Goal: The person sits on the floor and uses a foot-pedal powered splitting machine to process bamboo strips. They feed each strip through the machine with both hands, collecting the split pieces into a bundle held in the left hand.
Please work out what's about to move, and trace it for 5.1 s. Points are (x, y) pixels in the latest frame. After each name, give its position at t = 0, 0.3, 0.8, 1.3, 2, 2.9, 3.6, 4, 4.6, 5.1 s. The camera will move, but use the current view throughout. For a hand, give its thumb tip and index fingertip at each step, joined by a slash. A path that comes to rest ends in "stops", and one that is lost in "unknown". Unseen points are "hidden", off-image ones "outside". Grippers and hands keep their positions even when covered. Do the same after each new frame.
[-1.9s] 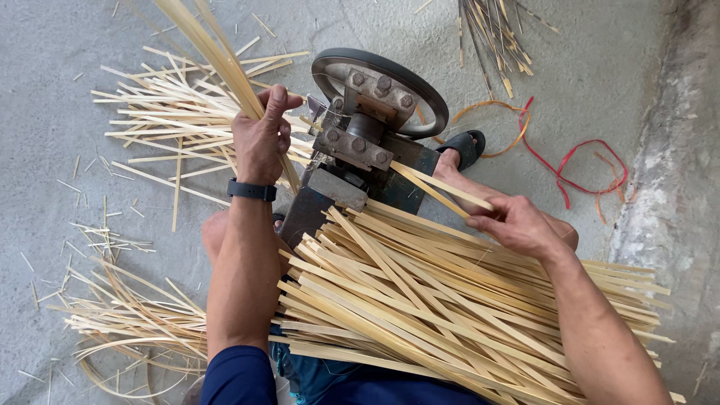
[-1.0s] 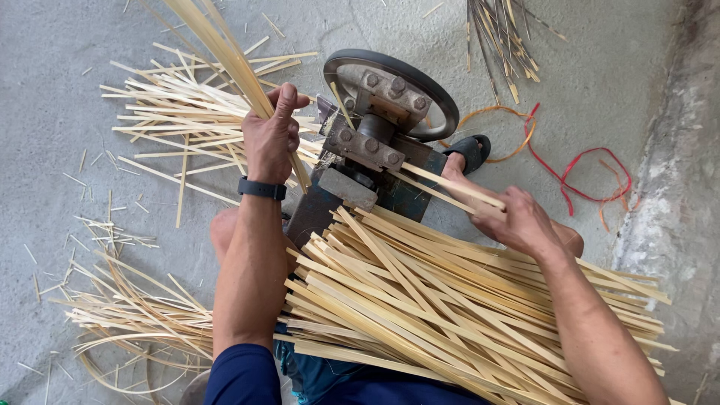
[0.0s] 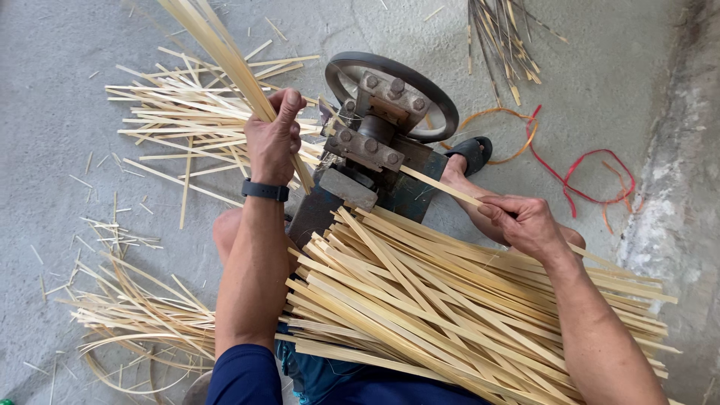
bundle of split bamboo strips: (244, 79) (248, 81) (222, 87) (230, 88) (252, 82) (252, 90) (254, 94) (256, 85) (254, 87) (230, 88)
flat bamboo strip: (512, 218) (406, 174) hidden hidden hidden hidden hidden hidden hidden hidden
flat bamboo strip: hidden hidden (532, 236) (537, 223) (414, 170) hidden hidden hidden hidden hidden
flat bamboo strip: hidden hidden hidden hidden hidden hidden (513, 245) (489, 214) (228, 73) hidden
flat bamboo strip: hidden hidden hidden hidden hidden hidden hidden hidden (512, 238) (523, 226)
left hand: (291, 94)/(295, 95) (284, 92)/(299, 100) (243, 83)/(266, 87) (269, 91)/(277, 91) (289, 93)/(299, 101) (282, 89)/(292, 96) (282, 91)/(291, 97) (294, 96)/(299, 99) (274, 90)/(294, 98) (268, 93)/(274, 104)
right hand: (487, 211)/(485, 202) (482, 243)/(481, 229) (520, 238)/(517, 229) (494, 207)/(494, 199) (484, 235)/(480, 221) (483, 280)/(482, 266) (513, 253)/(504, 250) (467, 207)/(464, 205) (510, 243)/(507, 235) (473, 210)/(473, 195)

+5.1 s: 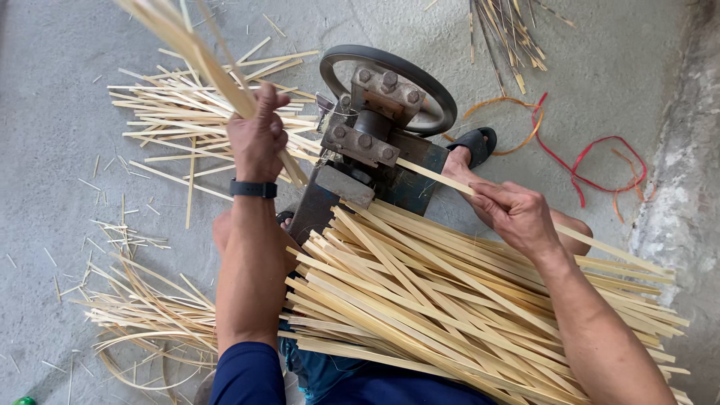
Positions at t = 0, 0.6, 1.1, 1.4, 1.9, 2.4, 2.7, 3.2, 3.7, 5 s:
bundle of split bamboo strips: (225, 83) (244, 79) (210, 82) (221, 82) (241, 80) (216, 77) (201, 82) (242, 79) (186, 91) (190, 86)
flat bamboo strip: (529, 216) (222, 67) hidden hidden hidden hidden hidden hidden hidden hidden
flat bamboo strip: hidden hidden (542, 220) (542, 219) (441, 179) (185, 66) hidden hidden hidden hidden
flat bamboo strip: hidden hidden hidden hidden hidden (544, 220) (521, 216) (290, 103) hidden hidden
left hand: (263, 87)/(271, 97) (270, 84)/(290, 91) (229, 82)/(255, 91) (244, 79)/(266, 91) (282, 89)/(291, 97) (241, 81)/(264, 89) (227, 81)/(248, 90) (264, 78)/(282, 83) (210, 83)/(233, 89) (222, 81)/(246, 88)
right hand: (476, 201)/(476, 185) (486, 246)/(485, 240) (517, 215)/(516, 207) (506, 209)/(506, 197) (488, 208)/(489, 190) (513, 212)/(512, 202) (474, 201)/(475, 189) (482, 260)/(483, 251) (538, 223)/(537, 213) (539, 226)/(539, 221)

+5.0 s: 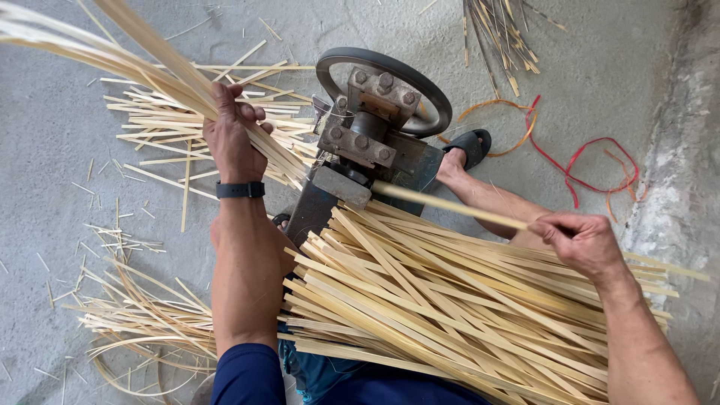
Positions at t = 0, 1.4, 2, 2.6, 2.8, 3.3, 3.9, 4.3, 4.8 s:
bundle of split bamboo strips: (188, 90) (203, 87) (247, 87) (194, 93) (225, 83) (236, 71) (222, 79) (252, 87) (248, 86)
flat bamboo strip: hidden (544, 220) (309, 123) hidden hidden hidden hidden hidden hidden
flat bamboo strip: hidden hidden hidden (543, 232) (494, 208) (380, 151) hidden hidden hidden
flat bamboo strip: hidden hidden hidden hidden hidden hidden (544, 215) (482, 203) hidden
left hand: (220, 85)/(243, 91) (229, 85)/(249, 96) (277, 89)/(289, 96) (223, 86)/(243, 97) (264, 87)/(267, 99) (273, 82)/(280, 94) (262, 89)/(265, 102) (292, 97)/(291, 95) (283, 91)/(288, 97)
right hand: (536, 228)/(535, 222) (496, 209)/(497, 198) (481, 246)/(481, 231) (506, 214)/(504, 207) (465, 194)/(464, 187) (473, 236)/(473, 227) (528, 215)/(529, 207) (477, 205)/(475, 195) (482, 249)/(479, 244)

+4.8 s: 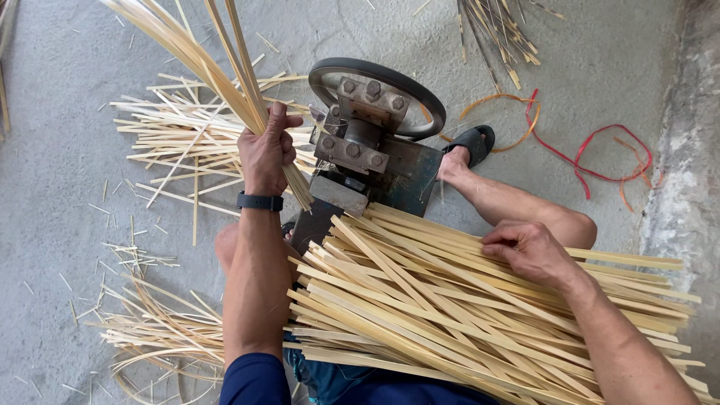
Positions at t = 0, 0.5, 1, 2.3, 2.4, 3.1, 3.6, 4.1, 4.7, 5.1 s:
bundle of split bamboo strips: (242, 104) (239, 104) (242, 102) (231, 107) (231, 105) (166, 107) (217, 105) (219, 104) stops
flat bamboo strip: hidden (533, 217) (306, 134) hidden hidden hidden hidden hidden hidden hidden
flat bamboo strip: hidden hidden hidden (505, 205) (443, 186) hidden hidden hidden hidden hidden
flat bamboo strip: hidden hidden hidden hidden hidden (537, 221) (402, 172) hidden hidden hidden
flat bamboo strip: hidden hidden hidden hidden hidden hidden hidden (525, 235) (535, 213) (537, 217)
left hand: (276, 105)/(283, 110) (281, 105)/(281, 108) (273, 103)/(284, 110) (270, 107)/(273, 112) (270, 106)/(276, 115) (200, 103)/(223, 110) (244, 97)/(251, 112) (245, 99)/(253, 114) (247, 98)/(254, 114) (261, 103)/(264, 110)
right hand: (488, 249)/(485, 243) (486, 203)/(485, 194) (485, 241)/(484, 227) (480, 204)/(479, 190) (488, 214)/(488, 201) (468, 206)/(468, 190) (483, 228)/(483, 211) (500, 232)/(498, 225) (513, 211)/(514, 205) (494, 207)/(496, 198)

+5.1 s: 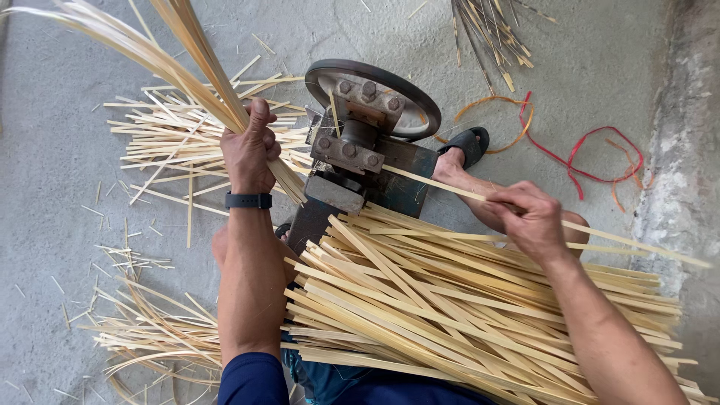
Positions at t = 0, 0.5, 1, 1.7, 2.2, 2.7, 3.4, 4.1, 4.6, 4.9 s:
bundle of split bamboo strips: (223, 104) (244, 100) (238, 101) (239, 103) (241, 99) (197, 101) (239, 102) (192, 102) (240, 100) (238, 100)
flat bamboo strip: (534, 216) (391, 168) hidden hidden hidden hidden hidden hidden hidden hidden
flat bamboo strip: hidden hidden hidden (551, 216) (320, 141) hidden hidden hidden hidden hidden
flat bamboo strip: hidden hidden hidden hidden hidden (545, 220) (396, 167) hidden hidden hidden
flat bamboo strip: hidden hidden hidden hidden hidden hidden hidden (552, 214) (389, 170) (192, 82)
left hand: (260, 104)/(262, 110) (273, 102)/(280, 110) (269, 102)/(273, 108) (270, 102)/(275, 109) (270, 104)/(280, 112) (225, 101)/(245, 108) (262, 100)/(277, 108) (217, 104)/(236, 113) (274, 105)/(277, 108) (266, 102)/(274, 108)
right hand: (492, 207)/(493, 198) (487, 249)/(485, 237) (497, 247)/(494, 240) (526, 217)/(526, 206) (495, 234)/(500, 212) (519, 214)/(518, 204) (490, 227)/(491, 211) (524, 212)/(525, 200) (483, 231)/(486, 215) (491, 244)/(487, 240)

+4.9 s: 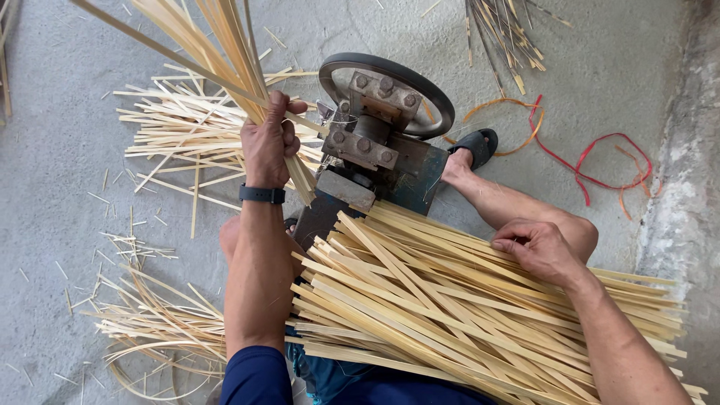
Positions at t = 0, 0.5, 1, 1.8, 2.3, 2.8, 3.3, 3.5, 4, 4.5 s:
bundle of split bamboo strips: (248, 90) (203, 90) (225, 91) (195, 90) (206, 93) (236, 94) (242, 91) (196, 91) (218, 93) (252, 91)
flat bamboo strip: hidden (531, 234) (512, 211) hidden hidden hidden hidden hidden hidden hidden
flat bamboo strip: hidden hidden hidden (538, 238) (551, 210) (446, 183) (203, 68) hidden hidden hidden
flat bamboo strip: hidden hidden hidden hidden hidden hidden (498, 228) (499, 213) (498, 205) (404, 164)
left hand: (276, 93)/(284, 100) (229, 90)/(251, 94) (262, 94)/(264, 100) (224, 89)/(245, 98) (232, 89)/(246, 102) (280, 98)/(278, 104) (265, 91)/(275, 101) (219, 89)/(240, 99) (256, 90)/(258, 99) (282, 93)/(288, 103)
right hand: (494, 245)/(490, 241) (518, 229)/(515, 221) (471, 198)/(469, 187) (508, 231)/(507, 225) (527, 205)/(527, 199) (467, 195)/(467, 195) (487, 227)/(481, 220) (492, 209)/(488, 199) (479, 198)/(475, 189) (489, 237)/(489, 229)

